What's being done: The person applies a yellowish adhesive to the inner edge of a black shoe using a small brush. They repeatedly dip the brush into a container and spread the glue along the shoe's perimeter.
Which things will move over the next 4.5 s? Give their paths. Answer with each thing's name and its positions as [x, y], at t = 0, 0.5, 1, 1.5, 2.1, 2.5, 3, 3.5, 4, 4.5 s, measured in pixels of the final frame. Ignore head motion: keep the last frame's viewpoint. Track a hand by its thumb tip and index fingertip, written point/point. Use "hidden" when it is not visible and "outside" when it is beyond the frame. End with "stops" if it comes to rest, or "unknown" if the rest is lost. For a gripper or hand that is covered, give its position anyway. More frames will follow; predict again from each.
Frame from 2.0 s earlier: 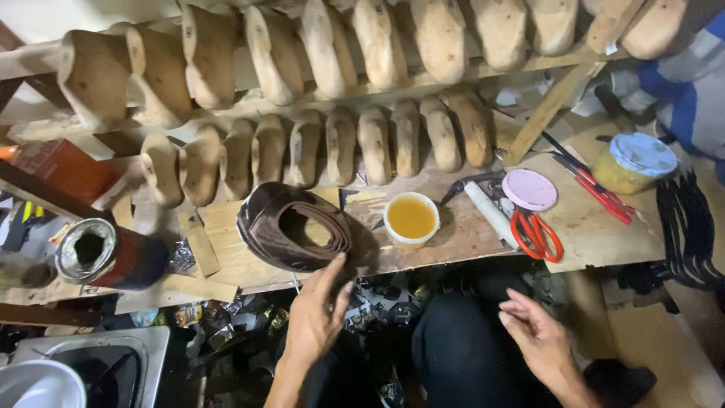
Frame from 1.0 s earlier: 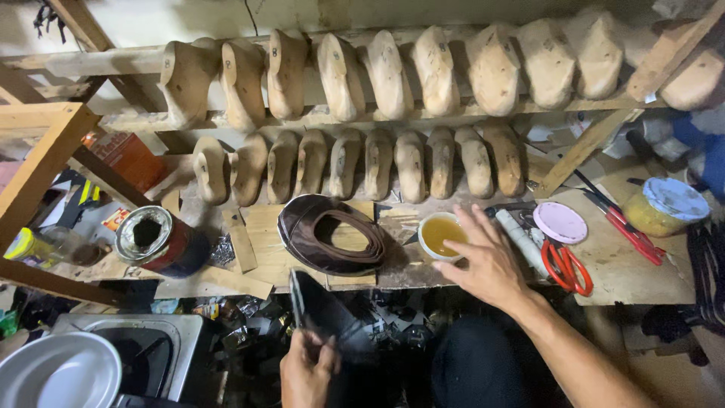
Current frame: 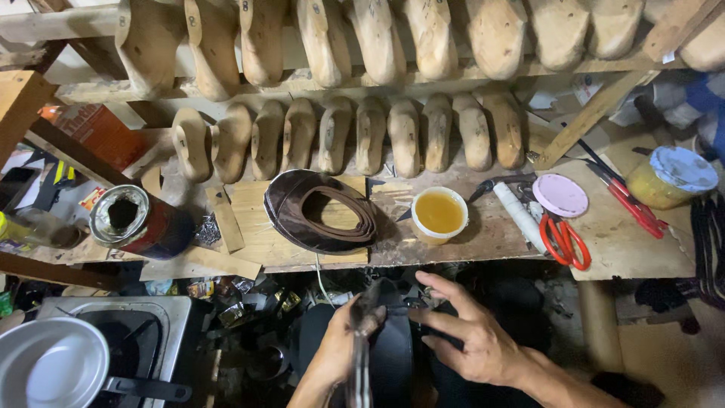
dark brown shoe upper with black lining: [379, 346] [387, 352] [381, 350] [376, 336] [369, 335] [381, 332] [372, 331] [370, 328] [341, 318] [333, 335]
left hand: [379, 316]/[384, 317] [388, 315]/[395, 308] [389, 312]/[387, 291] [370, 290]/[373, 277] [372, 278]/[372, 279] [367, 282]/[376, 277] [395, 320]/[401, 331] [388, 312]/[403, 314] [365, 302]/[378, 301] [370, 327]/[381, 329]
right hand: [431, 342]/[413, 314] [439, 324]/[409, 313] [437, 329]/[408, 328] [413, 332]/[406, 281] [440, 255]/[449, 247] [439, 326]/[407, 317] [426, 310]/[411, 289] [436, 321]/[416, 315] [438, 301]/[423, 293] [445, 246]/[453, 234]

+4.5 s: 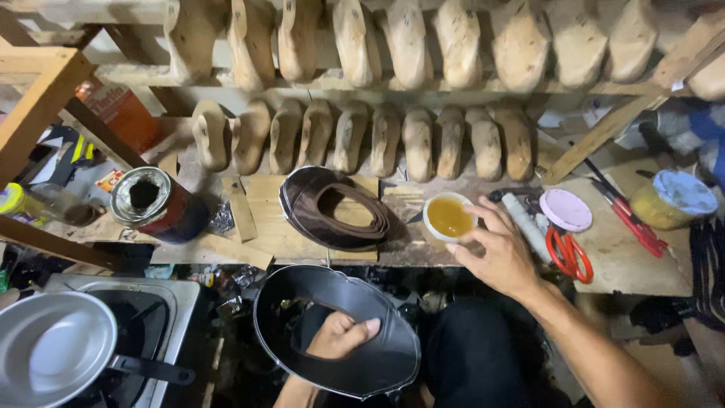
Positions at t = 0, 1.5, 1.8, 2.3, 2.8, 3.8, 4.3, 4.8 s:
dark brown shoe upper with black lining: [336, 331] [339, 350] [338, 350] [357, 351] [379, 348] [347, 325] [378, 315] [388, 321]
left hand: [373, 326]/[384, 329] [371, 305]/[391, 330] [372, 304]/[391, 329] [403, 340]/[414, 354] [385, 328]/[386, 316] [377, 306]/[383, 314] [384, 304]/[371, 333] [395, 306]/[392, 336]
right hand: [452, 251]/[461, 241] [442, 343]/[427, 333] [438, 348]/[424, 348] [445, 322]/[426, 319] [437, 330]/[431, 295] [443, 247]/[455, 219] [446, 287]/[439, 278] [441, 311]/[424, 305]

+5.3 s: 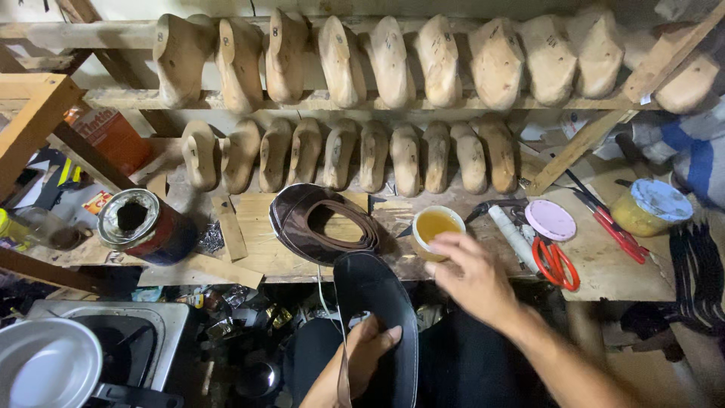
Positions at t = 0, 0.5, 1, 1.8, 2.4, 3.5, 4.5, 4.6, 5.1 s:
dark brown shoe upper with black lining: [377, 331] [364, 328] [366, 324] [344, 321] [377, 321] [389, 317] [578, 382] outside outside
left hand: [400, 330]/[399, 332] [382, 321]/[381, 329] [389, 313]/[394, 316] [382, 327]/[388, 329] [392, 318]/[405, 313] [399, 321]/[408, 314] [350, 272]/[352, 261] [327, 244]/[325, 235] [327, 241]/[324, 221]
right hand: [432, 274]/[434, 247] [440, 281]/[442, 277] [433, 343]/[413, 345] [437, 254]/[446, 217] [429, 329]/[413, 307] [433, 359]/[429, 356] outside outside outside

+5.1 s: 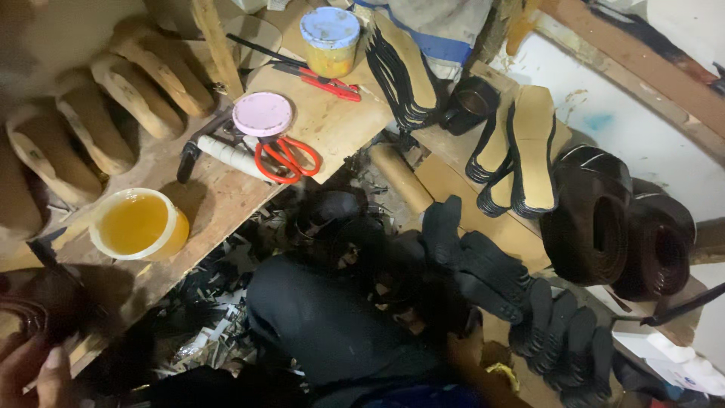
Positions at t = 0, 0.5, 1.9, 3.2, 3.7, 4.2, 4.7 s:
dark brown shoe upper with black lining: [40, 312] [13, 331] [198, 403] [228, 388] [220, 397] [189, 407] [233, 353]
left hand: [74, 327]/[47, 311] [92, 350]/[39, 327] outside [202, 359]/[210, 343] [197, 362]/[183, 340] [156, 358]/[115, 342] [177, 339]/[172, 324]
right hand: [443, 315]/[473, 300] [423, 331]/[440, 311] [201, 251]/[183, 207] [242, 322]/[208, 343] [251, 320]/[209, 350] [248, 335]/[199, 329] [200, 249]/[177, 214]

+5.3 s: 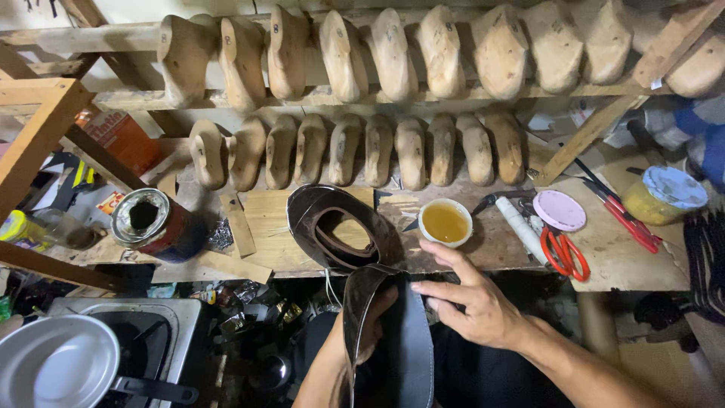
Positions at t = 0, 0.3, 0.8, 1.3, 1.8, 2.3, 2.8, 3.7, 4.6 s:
dark brown shoe upper with black lining: [389, 337] [387, 334] [395, 328] [369, 328] [374, 328] [376, 329] [360, 341] [367, 341] [347, 348]
left hand: [393, 289]/[393, 278] [387, 285]/[389, 269] [402, 304]/[399, 320] [389, 312]/[390, 325] [392, 316]/[380, 345] [401, 311]/[412, 319] [402, 341]/[410, 346] [412, 351]/[426, 339] [379, 304]/[394, 336]
right hand: [435, 307]/[416, 292] [437, 316]/[419, 314] [426, 304]/[420, 268] [444, 249]/[449, 217] [451, 300]/[439, 291] [446, 333]/[425, 329] [435, 301]/[426, 271] [455, 334]/[422, 322] [442, 362]/[422, 356]

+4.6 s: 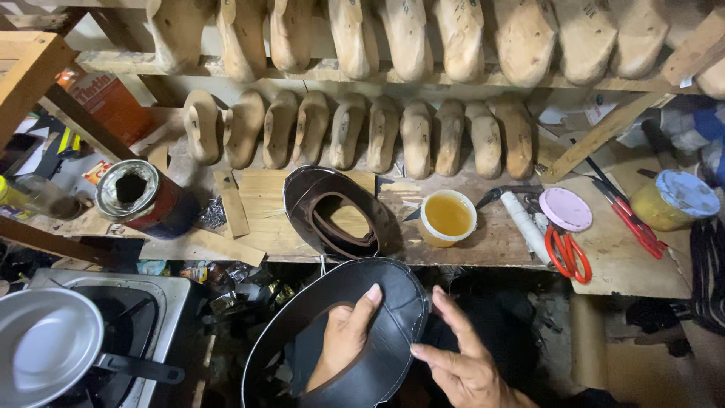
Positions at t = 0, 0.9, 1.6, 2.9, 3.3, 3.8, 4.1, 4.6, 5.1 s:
dark brown shoe upper with black lining: [338, 337] [362, 336] [377, 314] [377, 295] [389, 304] [384, 307] [371, 299] [400, 301] outside
left hand: [374, 294]/[387, 328] [389, 336]/[375, 342] [397, 314]/[392, 328] [394, 292]/[406, 291] [400, 301]/[407, 300] [406, 308]/[418, 304] [391, 295]/[407, 292] [433, 324]/[427, 330] [427, 334]/[441, 325]
right hand: [433, 357]/[415, 350] [439, 246]/[448, 212] [433, 317]/[412, 288] [428, 344]/[415, 342] [437, 336]/[421, 334] [438, 327]/[425, 325] [434, 357]/[425, 355] [445, 405]/[486, 346] outside

